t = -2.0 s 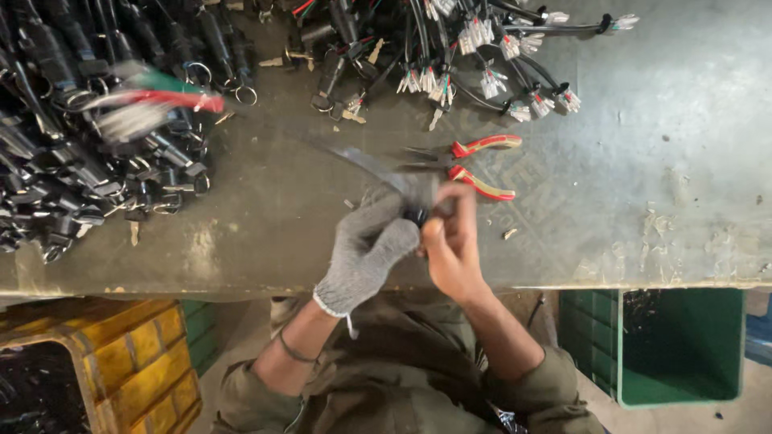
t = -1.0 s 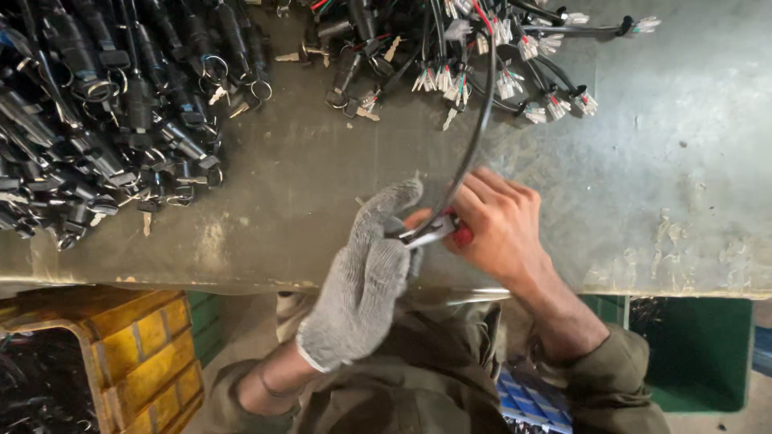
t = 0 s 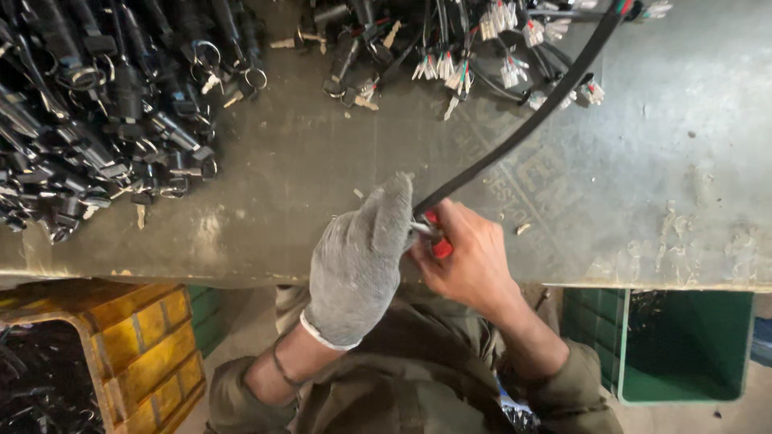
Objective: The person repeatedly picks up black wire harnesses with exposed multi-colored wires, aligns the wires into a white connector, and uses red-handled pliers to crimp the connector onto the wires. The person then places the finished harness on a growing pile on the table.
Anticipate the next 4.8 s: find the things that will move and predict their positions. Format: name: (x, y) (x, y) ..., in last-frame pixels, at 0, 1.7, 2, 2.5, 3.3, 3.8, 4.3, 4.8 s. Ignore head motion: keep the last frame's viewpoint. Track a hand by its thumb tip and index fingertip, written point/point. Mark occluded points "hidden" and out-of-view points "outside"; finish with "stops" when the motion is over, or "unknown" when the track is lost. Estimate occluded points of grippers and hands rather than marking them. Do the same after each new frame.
red-handled pliers: (438, 237) (459, 164) stops
black wire harness with key switch: hidden hidden (623, 121) (542, 137) (423, 107) (342, 156) (317, 237) (366, 202)
black wire harness with key switch: hidden hidden (469, 106) (499, 112) (457, 118) (408, 79) stops
left hand: (402, 240)/(396, 180) (360, 186)/(345, 145) (448, 191)/(437, 117) (476, 217)/(463, 161) (351, 146)/(376, 138) (335, 184)/(338, 159) (392, 219)/(407, 203) (374, 211)/(385, 192)

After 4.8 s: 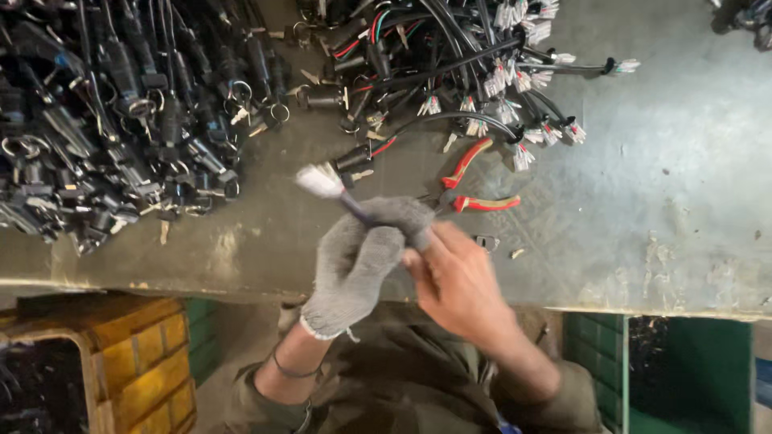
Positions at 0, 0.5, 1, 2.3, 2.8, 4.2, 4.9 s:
red-handled pliers: (458, 193) (458, 193) (458, 193) (458, 193) (458, 193) (450, 239) (446, 253)
black wire harness with key switch: (374, 224) (524, 285) (385, 225) (356, 238) (367, 280) (469, 193) (452, 182)
left hand: (382, 233)/(391, 217) (493, 316)/(497, 296) (402, 227)/(396, 212) (418, 269)/(423, 257) (417, 297)/(424, 277) (403, 256)/(419, 212) (411, 268)/(401, 217)
right hand: (422, 252)/(421, 231) (689, 269)/(654, 263) (417, 248)/(428, 217) (440, 255)/(418, 249) (432, 294)/(403, 281) (427, 232)/(446, 219) (434, 260)/(446, 244)

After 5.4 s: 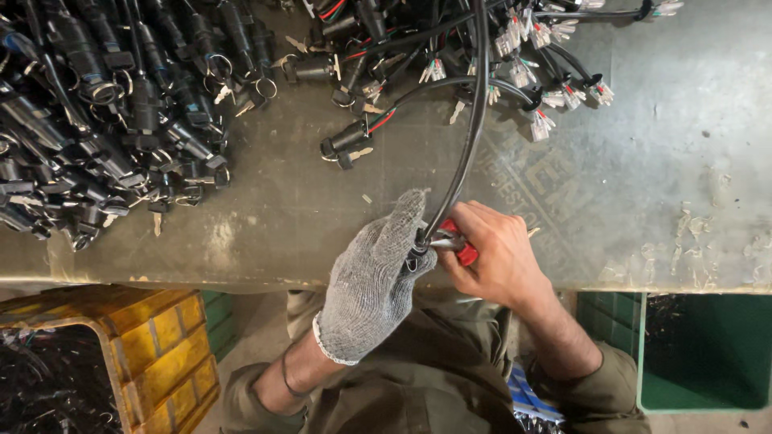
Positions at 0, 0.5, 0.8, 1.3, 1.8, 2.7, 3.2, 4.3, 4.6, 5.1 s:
red-handled pliers: (460, 244) (455, 243) (447, 242) (441, 237) (461, 178) stops
black wire harness with key switch: (466, 163) (478, 163) (484, 164) (460, 173) hidden hidden hidden hidden hidden hidden
black wire harness with key switch: (415, 92) (415, 92) (415, 92) (415, 92) (415, 92) (452, 288) (380, 207) (350, 205) (341, 216) (347, 206)
left hand: (424, 261)/(417, 209) (405, 251)/(412, 204) (419, 270)/(419, 205) (405, 255)/(394, 189) (276, 160)/(211, 77) (398, 224)/(415, 233) (404, 233)/(422, 207) (392, 207)/(395, 187) (411, 231)/(395, 196) (429, 238)/(420, 215)
right hand: (445, 251)/(452, 227) (437, 243)/(455, 229) (435, 244)/(445, 224) (431, 245)/(437, 219) (436, 140)/(431, 91) (416, 302)/(384, 268) (468, 238)/(459, 216) (427, 221)/(437, 191) (441, 233)/(438, 198) (435, 239)/(432, 209)

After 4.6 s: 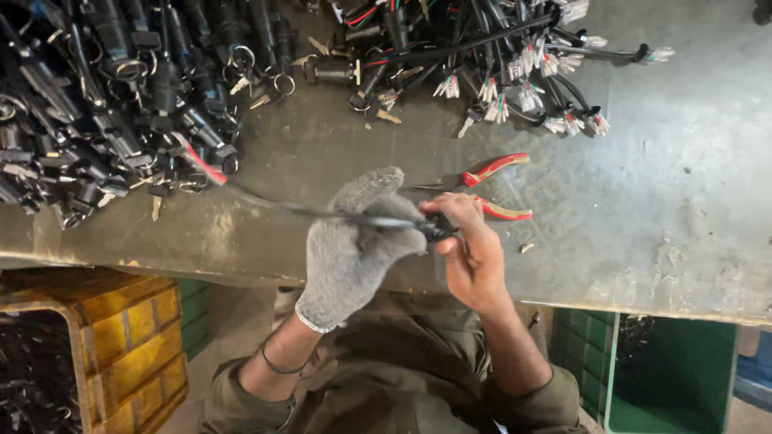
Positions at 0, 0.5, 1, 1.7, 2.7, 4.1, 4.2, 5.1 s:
red-handled pliers: (475, 188) (475, 188) (475, 188) (475, 188) (468, 231) (451, 247) (454, 251) (473, 182)
black wire harness with key switch: (350, 218) (354, 209) (376, 198) (386, 188) (474, 169) (498, 179) (514, 198) hidden
black wire harness with key switch: (425, 54) (425, 54) (425, 54) (425, 54) (425, 54) (425, 54) (425, 54) (401, 87)
left hand: (416, 239)/(403, 204) (432, 248)/(426, 225) (420, 251)/(427, 219) (437, 252)/(441, 235) (411, 250)/(427, 213) (426, 270)/(419, 202) (426, 289)/(431, 219) (388, 116)/(375, 61)
right hand: (442, 244)/(442, 210) (434, 250)/(432, 221) (443, 243)/(427, 243) (445, 242)/(433, 218) (467, 243)/(463, 199) (435, 246)/(450, 231) (440, 252)/(447, 231) (443, 99)/(429, 92)

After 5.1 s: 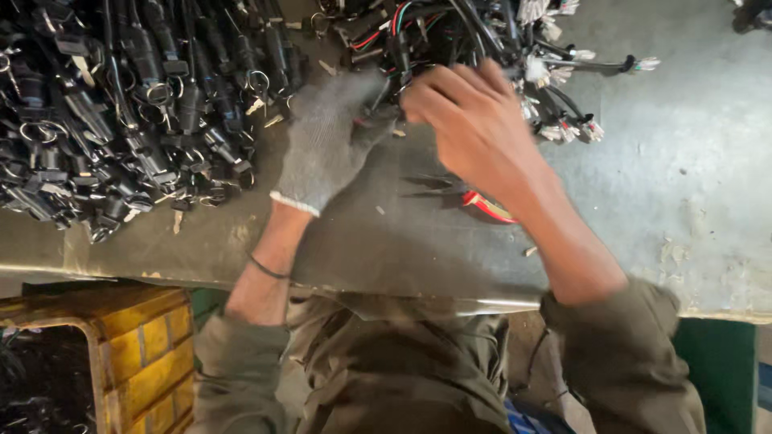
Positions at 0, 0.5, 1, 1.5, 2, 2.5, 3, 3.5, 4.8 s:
red-handled pliers: (475, 197) (475, 197) (475, 197) (475, 197) (475, 197) (475, 197) (475, 197) (475, 197) (460, 230)
black wire harness with key switch: (404, 102) (473, 224) (396, 247) (554, 328) (377, 219) (358, 228) (368, 205) (364, 239) (472, 163)
left hand: (393, 130)/(380, 80) (419, 241)/(426, 233) (395, 269)/(410, 255) (517, 359)/(516, 339) (404, 234)/(412, 219) (422, 252)/(414, 236) (440, 250)/(435, 221) (433, 279)/(447, 254) (405, 251)/(419, 222)
right hand: (443, 112)/(430, 107) (488, 224)/(454, 224) (421, 274)/(439, 275) (733, 321)/(679, 293) (419, 256)/(434, 217) (446, 256)/(437, 228) (456, 243)/(439, 234) (427, 269)/(430, 270) (454, 240)/(455, 207)

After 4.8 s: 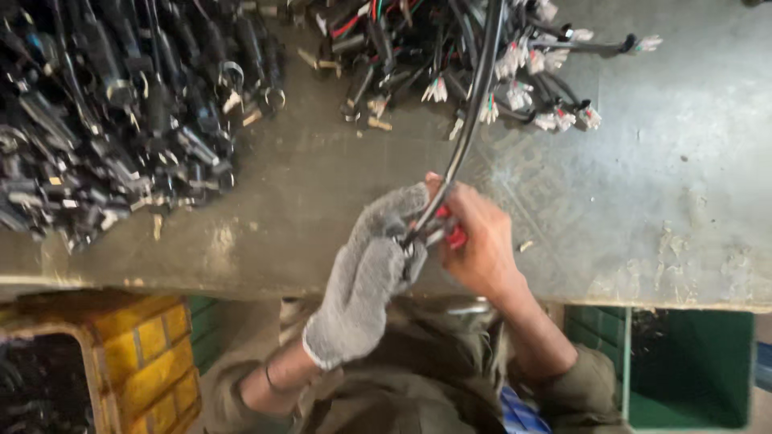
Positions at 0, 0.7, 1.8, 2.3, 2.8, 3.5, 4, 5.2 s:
red-handled pliers: (450, 227) (441, 242) (447, 254) (459, 172) stops
black wire harness with key switch: (458, 157) (460, 162) (487, 181) hidden hidden hidden hidden hidden
black wire harness with key switch: hidden hidden hidden hidden hidden (439, 221) (391, 234) (355, 223)
left hand: (390, 253)/(405, 220) (420, 263)/(395, 201) (420, 294)/(429, 226) (191, 158)/(103, 70) (358, 169)/(333, 106) (387, 268)/(399, 238) (337, 233)/(384, 248) (405, 233)/(399, 201)
right hand: (445, 235)/(445, 201) (425, 247)/(429, 217) (424, 261)/(426, 230) (457, 117)/(478, 73) outside (440, 236)/(422, 222) (402, 268)/(428, 273) (424, 242)/(422, 204)

